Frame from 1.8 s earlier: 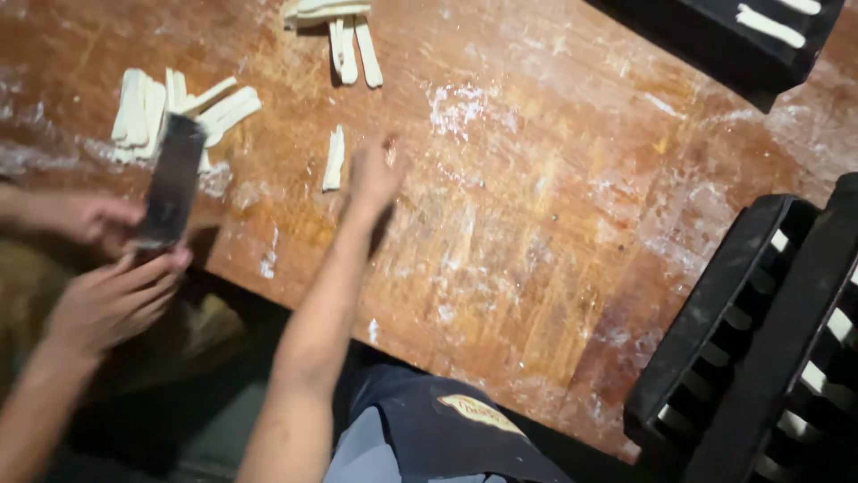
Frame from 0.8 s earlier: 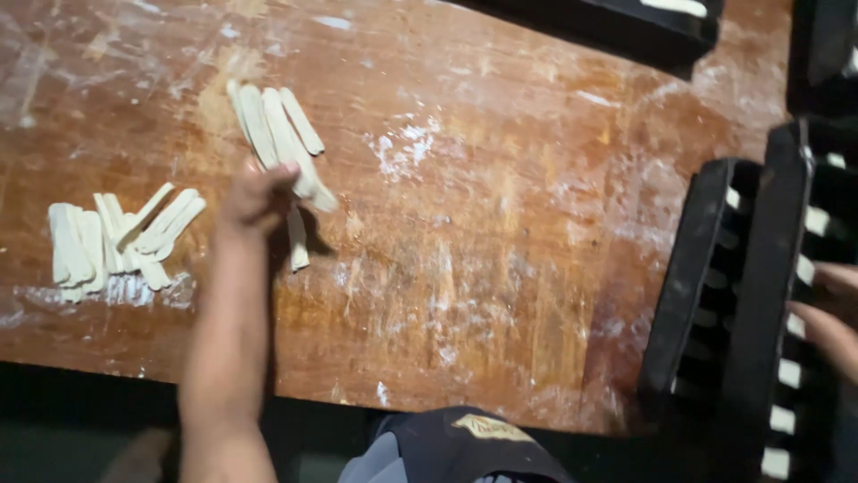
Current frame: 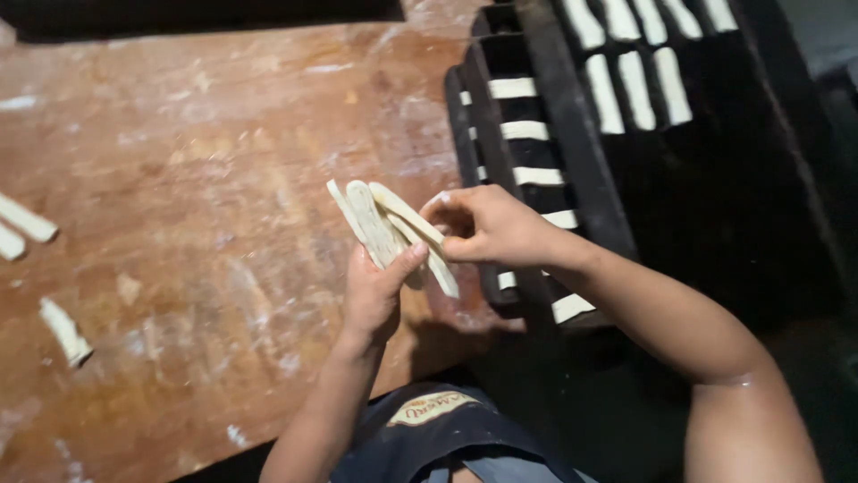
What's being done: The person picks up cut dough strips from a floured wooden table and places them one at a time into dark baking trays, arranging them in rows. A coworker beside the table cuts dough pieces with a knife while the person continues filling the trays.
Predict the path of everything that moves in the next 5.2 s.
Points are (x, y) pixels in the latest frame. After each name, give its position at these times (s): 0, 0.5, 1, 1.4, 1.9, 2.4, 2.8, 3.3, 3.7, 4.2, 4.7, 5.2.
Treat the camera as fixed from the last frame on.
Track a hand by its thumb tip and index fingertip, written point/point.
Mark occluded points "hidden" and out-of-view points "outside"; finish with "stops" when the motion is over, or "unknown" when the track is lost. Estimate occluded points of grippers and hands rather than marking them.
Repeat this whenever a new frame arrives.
bunch of pale dough strips: (378, 235) (553, 226) (591, 196) (751, 68) (753, 37) (761, 80) (777, 87) (794, 95) (784, 96) (590, 52) (489, 153) (688, 130)
pale dough strip: (406, 213) (748, 90) (696, 84) (733, 76) stops
pale dough strip: hidden hidden hidden hidden (763, 77) (739, 70) (739, 73) (783, 77) stops
pale dough strip: hidden hidden hidden hidden hidden hidden hidden hidden (720, 121) (655, 159) (604, 174) (604, 182)
left hand: (424, 251)/(419, 224) (515, 248)/(503, 224) (545, 223)/(529, 207) (679, 131)/(656, 108) (703, 81)/(681, 74) (681, 83)/(687, 99) (711, 102)/(697, 86) (726, 118)/(711, 84) (709, 125)/(700, 100) (535, 68)/(528, 45) (450, 165)/(436, 144) (619, 166)/(596, 135)
right hand: (445, 248)/(422, 223) (751, 122)/(740, 94) (694, 109)/(703, 93) (719, 104)/(704, 95) (761, 73)/(766, 62) (733, 84)/(743, 74) (732, 83)/(744, 71) (704, 140)/(698, 112) (726, 132)/(709, 113) (659, 161)/(657, 148) (600, 199)/(606, 172) (635, 199)/(626, 162)

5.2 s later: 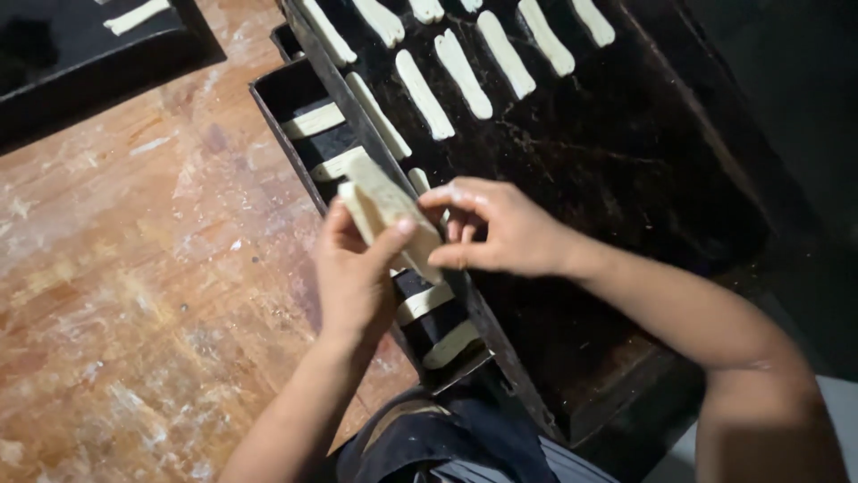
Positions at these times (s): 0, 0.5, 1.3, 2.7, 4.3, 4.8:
bunch of pale dough strips: (386, 215) (390, 230) (366, 243) (430, 200) hidden hidden
pale dough strip: hidden (484, 172) (472, 185) (478, 178) stops
left hand: (401, 224)/(376, 187) (403, 226)/(372, 177) (373, 241)/(340, 193) (435, 197)/(428, 150) (36, 399)/(9, 353) outside
right hand: (435, 254)/(421, 206) (493, 195)/(491, 172) (468, 196)/(494, 188) (511, 184)/(543, 173) unknown

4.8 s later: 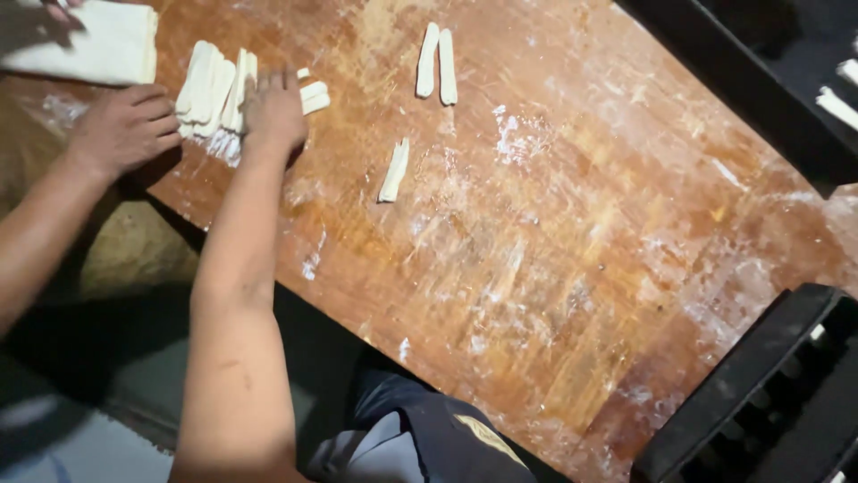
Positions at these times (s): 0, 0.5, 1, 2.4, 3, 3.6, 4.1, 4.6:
bunch of pale dough strips: (308, 97) (493, 190) outside outside outside outside outside outside
left hand: (294, 105)/(286, 53) (475, 203)/(477, 175) outside outside outside outside outside outside

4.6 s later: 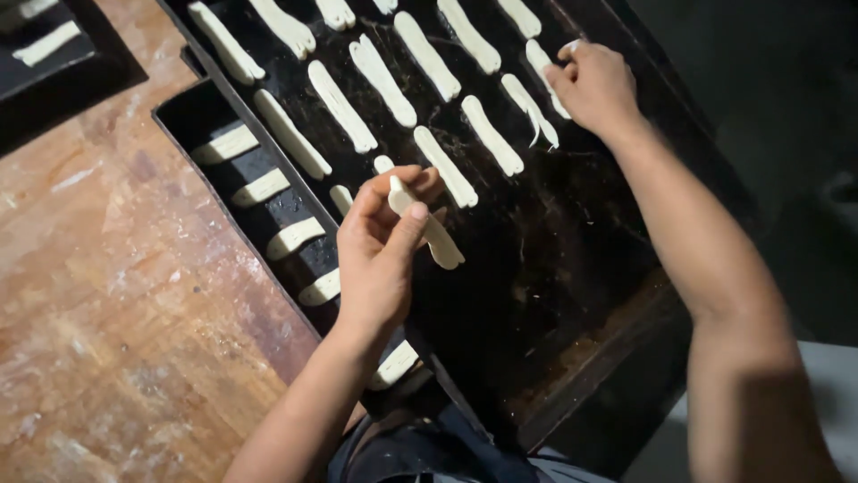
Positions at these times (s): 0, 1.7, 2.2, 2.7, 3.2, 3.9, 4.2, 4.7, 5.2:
bunch of pale dough strips: hidden outside outside outside outside (122, 472) (107, 475) outside (193, 471)
pale dough strip: hidden hidden hidden hidden hidden (157, 447) (142, 445) (106, 468) outside
left hand: (422, 207)/(416, 172) outside outside outside outside/(148, 439) (164, 479)/(179, 436) outside/(170, 441) outside/(145, 449) (207, 481)/(229, 447)
right hand: (548, 72)/(563, 57) (533, 251)/(528, 237) unknown

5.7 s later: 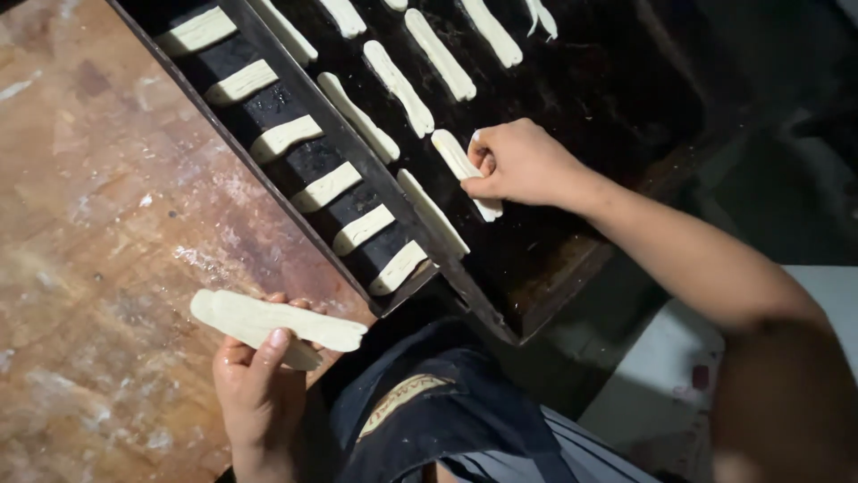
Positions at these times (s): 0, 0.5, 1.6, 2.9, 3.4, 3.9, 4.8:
bunch of pale dough strips: (275, 323) (389, 212) (490, 63) hidden hidden hidden hidden
bunch of pale dough strips: hidden hidden hidden outside outside outside (72, 399)
left hand: (278, 336)/(275, 304) (378, 234)/(381, 195) (497, 83)/(499, 43) outside outside outside (95, 374)/(118, 350)
right hand: (471, 186)/(484, 169) (493, 198)/(483, 160) (521, 170)/(540, 154) unknown

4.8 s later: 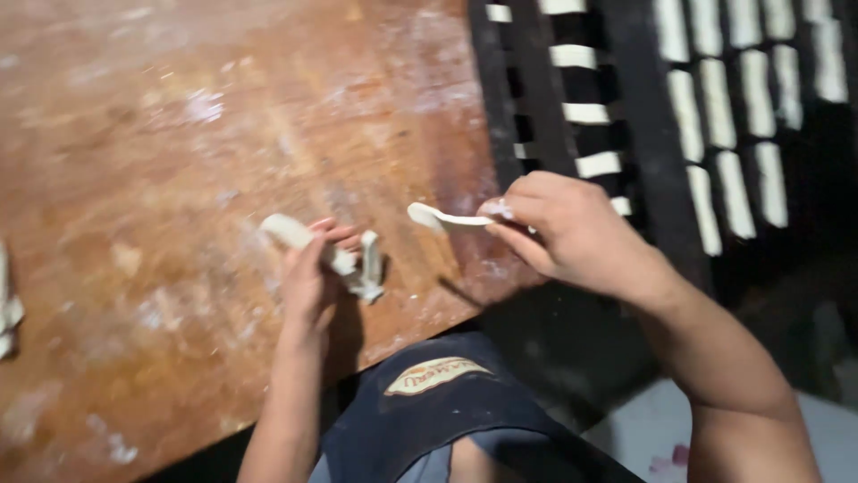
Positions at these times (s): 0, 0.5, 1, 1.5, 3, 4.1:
bunch of pale dough strips: (311, 246) (302, 264) (594, 172) outside hidden hidden
pale dough strip: (453, 217) outside (819, 167) (820, 164) hidden hidden
bunch of pale dough strips: hidden hidden hidden hidden outside (284, 236)
left hand: (317, 233)/(329, 221) (291, 265)/(294, 243) (571, 185)/(549, 156) outside/(836, 104) (276, 263)/(264, 258) (278, 262)/(272, 244)
right hand: (494, 230)/(490, 214) outside (802, 206)/(813, 180) (814, 180)/(846, 151) unknown

